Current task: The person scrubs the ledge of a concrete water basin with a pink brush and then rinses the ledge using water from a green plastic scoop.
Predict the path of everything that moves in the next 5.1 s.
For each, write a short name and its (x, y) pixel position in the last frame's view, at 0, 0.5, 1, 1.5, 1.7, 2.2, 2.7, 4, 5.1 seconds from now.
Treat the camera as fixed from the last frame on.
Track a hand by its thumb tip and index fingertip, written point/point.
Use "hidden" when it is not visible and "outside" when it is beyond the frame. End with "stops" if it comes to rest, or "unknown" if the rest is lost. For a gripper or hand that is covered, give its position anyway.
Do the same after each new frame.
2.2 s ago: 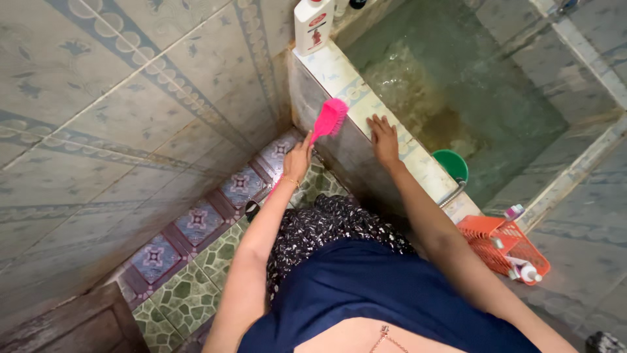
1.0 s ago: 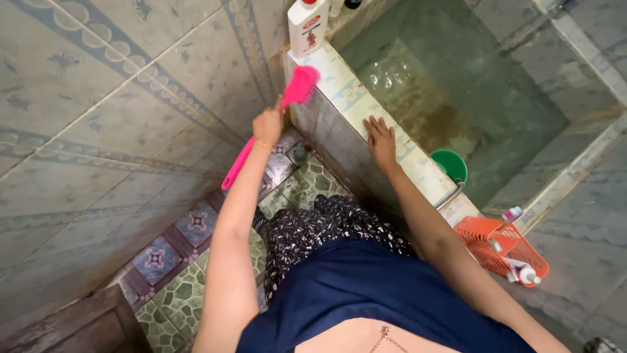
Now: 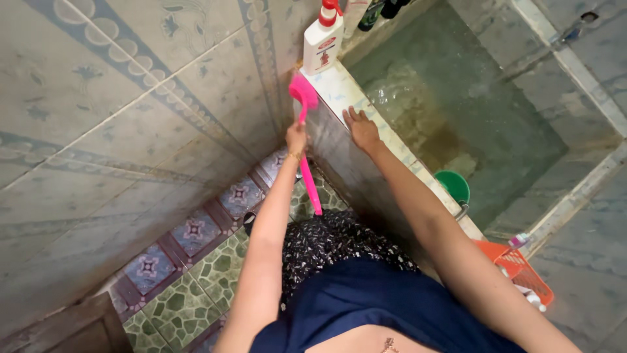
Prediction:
pink long-handled scrub brush: (302, 137) (318, 156) (297, 133) (321, 165) (322, 165) (306, 139) (319, 157) (303, 139) (315, 162)
left hand: (304, 117)/(306, 117) (321, 140)/(322, 134) (301, 110)/(300, 110) (326, 146)/(326, 143) (327, 145)/(327, 142) (310, 119)/(310, 119) (323, 138)/(322, 134) (307, 119)/(309, 120) (317, 140)/(321, 140)

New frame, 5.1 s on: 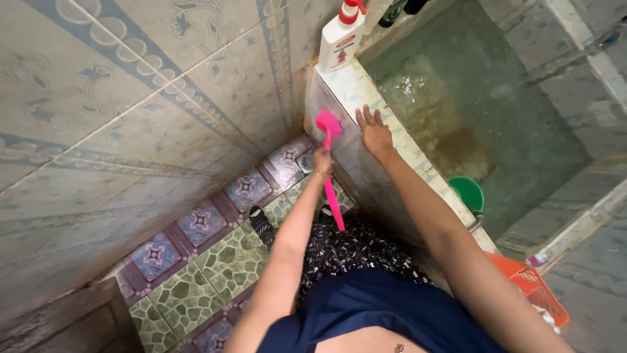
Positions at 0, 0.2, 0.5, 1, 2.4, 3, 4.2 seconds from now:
pink long-handled scrub brush: (326, 164) (333, 177) (322, 155) (320, 159) (341, 180) (338, 182) (335, 158)
left hand: (328, 142)/(332, 143) (337, 157)/(341, 159) (325, 135)/(325, 131) (324, 147)/(322, 140) (291, 130)/(292, 120) (297, 129)/(299, 114) (294, 77)/(313, 64)
right hand: (366, 131)/(357, 111) (365, 133)/(357, 111) (364, 132)/(357, 113) (319, 186)/(325, 165) (336, 181)/(342, 167) (333, 183)/(339, 169) (329, 153)/(338, 141)

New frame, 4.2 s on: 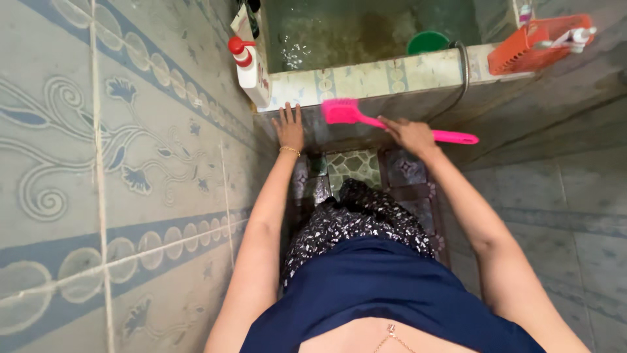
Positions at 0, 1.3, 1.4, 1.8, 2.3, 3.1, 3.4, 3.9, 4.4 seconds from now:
pink long-handled scrub brush: (394, 126) (373, 113) (358, 113) (347, 139) (403, 135) (409, 120) (423, 120) (390, 116) (395, 123)
left hand: (298, 122)/(297, 99) (301, 132)/(290, 108) (300, 132)/(286, 110) (287, 135)/(280, 119) (313, 117)/(306, 94) (303, 121)/(300, 95) (301, 121)/(302, 95) (299, 119)/(299, 95) (296, 117)/(298, 98)
right hand: (386, 129)/(379, 115) (371, 118)/(367, 99) (359, 121)/(352, 101) (344, 145)/(337, 128) (397, 139)/(392, 123) (401, 123)/(396, 109) (413, 122)/(410, 110) (383, 119)/(377, 108) (387, 126)/(384, 114)

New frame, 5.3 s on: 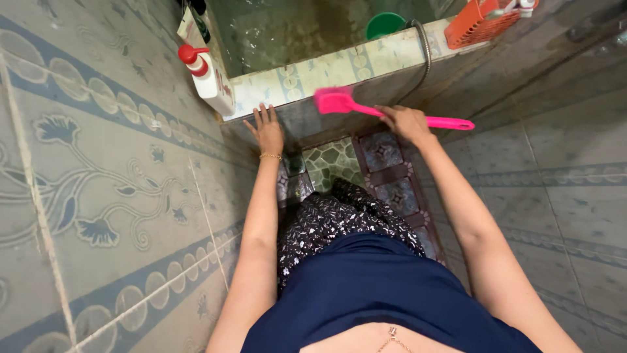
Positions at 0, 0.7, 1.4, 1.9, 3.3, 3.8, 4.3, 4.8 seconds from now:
pink long-handled scrub brush: (390, 116) (400, 111) (382, 106) (391, 121) (409, 145) (411, 150) (412, 154) (417, 156)
left hand: (277, 123)/(269, 103) (276, 124)/(270, 104) (279, 129)/(269, 106) (289, 127)/(277, 102) (360, 97)/(345, 58) (345, 112)/(344, 115) (364, 87)/(355, 55) (363, 95)/(368, 89)
right hand: (381, 117)/(377, 105) (391, 114)/(386, 102) (377, 112)/(369, 100) (386, 124)/(382, 112) (409, 143)/(411, 135) (412, 149)/(413, 140) (413, 154)/(415, 145) (417, 156)/(419, 147)

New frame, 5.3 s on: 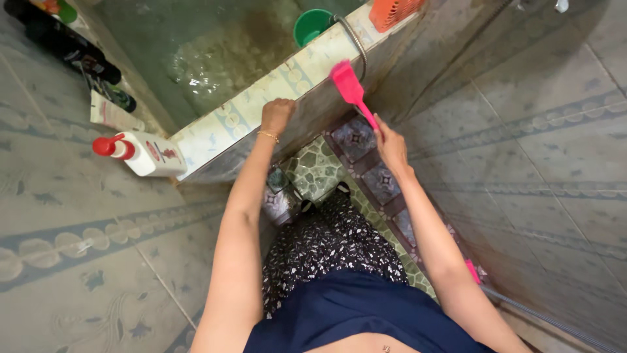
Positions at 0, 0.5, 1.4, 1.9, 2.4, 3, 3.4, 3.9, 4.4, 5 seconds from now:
pink long-handled scrub brush: (373, 124) (346, 138) (362, 126) (344, 140) (375, 104) (379, 108) (382, 107) (391, 102) (380, 114) (371, 130)
left hand: (292, 108)/(293, 106) (291, 133)/(276, 99) (298, 144)/(277, 102) (300, 143)/(279, 99) (301, 134)/(277, 92) (309, 134)/(281, 96) (310, 132)/(281, 97) (310, 134)/(277, 102) (310, 135)/(277, 103) (311, 119)/(296, 77)
right hand: (377, 130)/(376, 115) (348, 143)/(345, 128) (364, 131)/(364, 115) (347, 148)/(345, 132) (378, 110)/(377, 97) (383, 113)/(379, 98) (388, 112)/(385, 97) (395, 109)/(389, 94) (384, 122)/(378, 106) (370, 129)/(373, 115)

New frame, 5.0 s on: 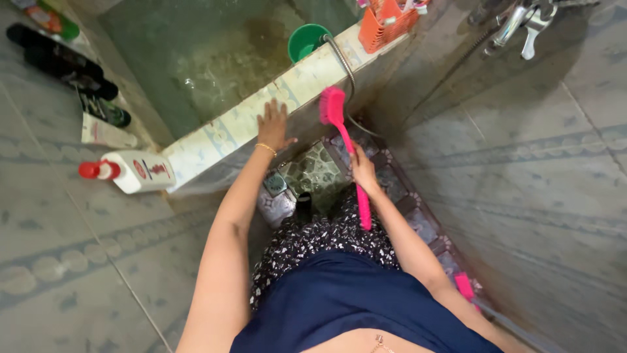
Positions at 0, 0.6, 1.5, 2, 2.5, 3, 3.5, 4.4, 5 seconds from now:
pink long-handled scrub brush: (351, 152) (320, 138) (355, 149) (353, 149) (338, 149) (335, 151) (334, 153) (355, 116) (321, 147)
flexible metal shower hose: (352, 82) (352, 82) (341, 77) (335, 79) (302, 97) (292, 121) (300, 126) stops
green plastic scoop: (309, 43) (309, 43) (309, 43) (309, 43) (291, 42) (283, 48) (271, 66) (251, 76) (251, 76)
left hand: (295, 141)/(279, 103) (282, 131)/(285, 88) (324, 51)/(327, 46) (319, 60)/(320, 58) (285, 76)/(288, 74) (270, 97)/(273, 94) (283, 105)/(284, 102) (300, 97)/(314, 81) (300, 96)/(314, 79)
right hand: (349, 151)/(352, 137) (323, 134)/(322, 128) (353, 146)/(355, 139) (348, 147)/(352, 140) (334, 148)/(336, 141) (331, 149)/(334, 141) (329, 150)/(333, 141) (351, 109)/(355, 101) (315, 142)/(322, 132)

